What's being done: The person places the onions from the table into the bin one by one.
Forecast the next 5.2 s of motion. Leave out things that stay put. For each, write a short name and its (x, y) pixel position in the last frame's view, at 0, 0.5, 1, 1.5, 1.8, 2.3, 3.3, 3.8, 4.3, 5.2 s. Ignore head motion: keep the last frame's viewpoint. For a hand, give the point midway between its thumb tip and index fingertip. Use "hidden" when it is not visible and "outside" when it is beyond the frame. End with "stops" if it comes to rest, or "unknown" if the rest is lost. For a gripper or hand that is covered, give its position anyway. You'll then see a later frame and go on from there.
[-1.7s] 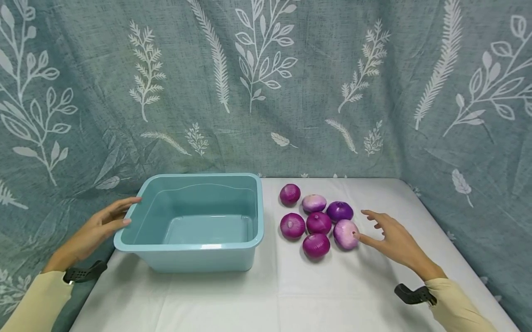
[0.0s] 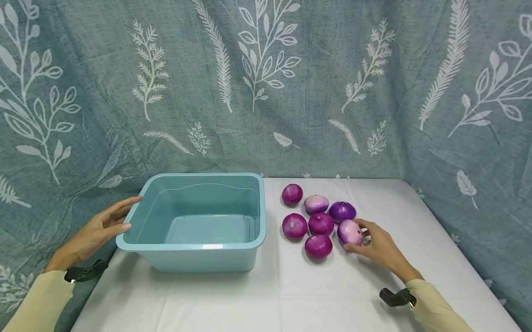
large pale pink and purple onion: (350, 233) (355, 228) (348, 217) (335, 208) (326, 206) (308, 202) (268, 203) (253, 208) (223, 240) (223, 240)
right hand: (353, 231) (357, 225) (351, 216) (338, 207) (330, 205) (312, 202) (273, 202) (263, 206) (282, 209) (345, 206)

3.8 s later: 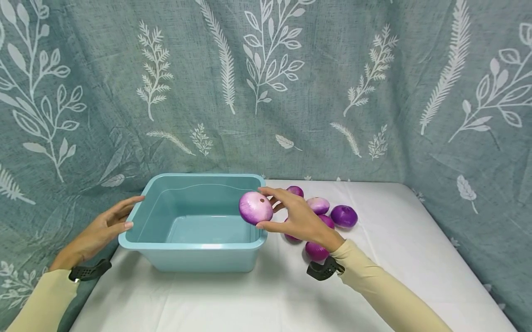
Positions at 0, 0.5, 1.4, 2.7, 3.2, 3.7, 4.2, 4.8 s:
large pale pink and purple onion: (255, 208) (224, 241) stops
dark violet onion: (343, 217) (343, 217) (343, 217) (347, 215) (351, 212) (347, 207) (334, 205) (314, 202)
right hand: (265, 207) (284, 210) (346, 209) (350, 212) (355, 209) (350, 205) (338, 203) (319, 200)

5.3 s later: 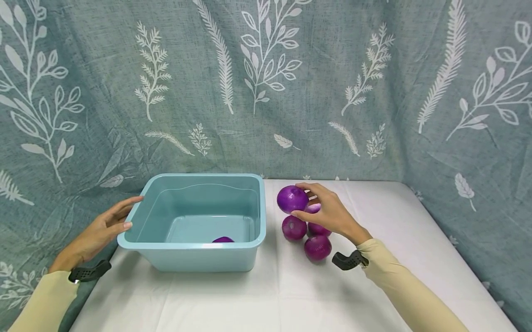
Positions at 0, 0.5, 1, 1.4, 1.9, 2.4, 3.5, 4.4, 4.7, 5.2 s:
dark violet onion: (293, 199) (273, 199) (260, 201) (247, 210) (220, 228) stops
magenta onion: (318, 247) (318, 247) (318, 247) (318, 247) (318, 247) (318, 247) (318, 247) (314, 236) (307, 227) (295, 214)
right hand: (299, 198) (281, 198) (271, 200) (264, 205) (288, 210) (324, 226) (323, 242) (319, 232) (314, 224) (302, 213)

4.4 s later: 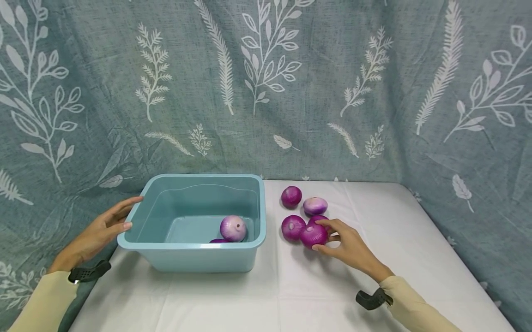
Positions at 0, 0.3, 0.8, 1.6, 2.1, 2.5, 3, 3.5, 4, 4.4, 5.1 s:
magenta onion: (314, 236) (307, 227) (294, 214) (270, 200) (255, 204) (232, 238) stops
right hand: (319, 232) (313, 225) (301, 213) (280, 200) (269, 202) (282, 204) (315, 215) (324, 222) (323, 224) (324, 223) (322, 215)

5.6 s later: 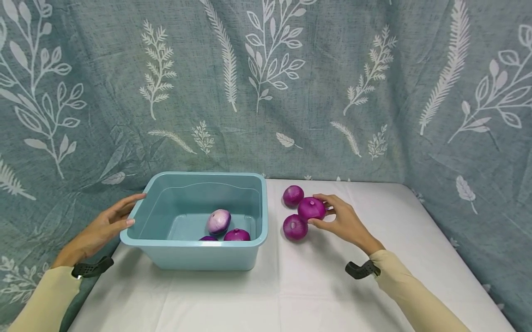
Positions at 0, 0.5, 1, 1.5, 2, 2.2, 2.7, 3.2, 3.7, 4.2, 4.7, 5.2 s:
magenta onion: (312, 209) (295, 198) (272, 192) (252, 195) (230, 225) stops
right hand: (316, 207) (302, 199) (284, 192) (267, 195) (268, 197) (278, 196) (310, 200) (321, 201) (322, 201) (322, 201) (325, 199) (323, 196)

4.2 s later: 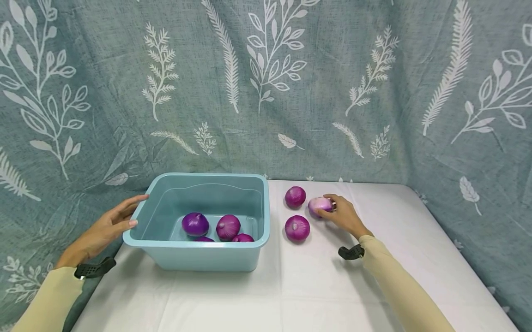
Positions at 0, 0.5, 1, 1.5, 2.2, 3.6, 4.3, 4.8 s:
flat pale lilac onion: (320, 207) (323, 204) (321, 200) (316, 197) (299, 195) (268, 188) (245, 226) (245, 226)
right hand: (324, 202) (327, 200) (325, 197) (319, 195) (305, 193) (274, 189) (281, 197) (300, 219)

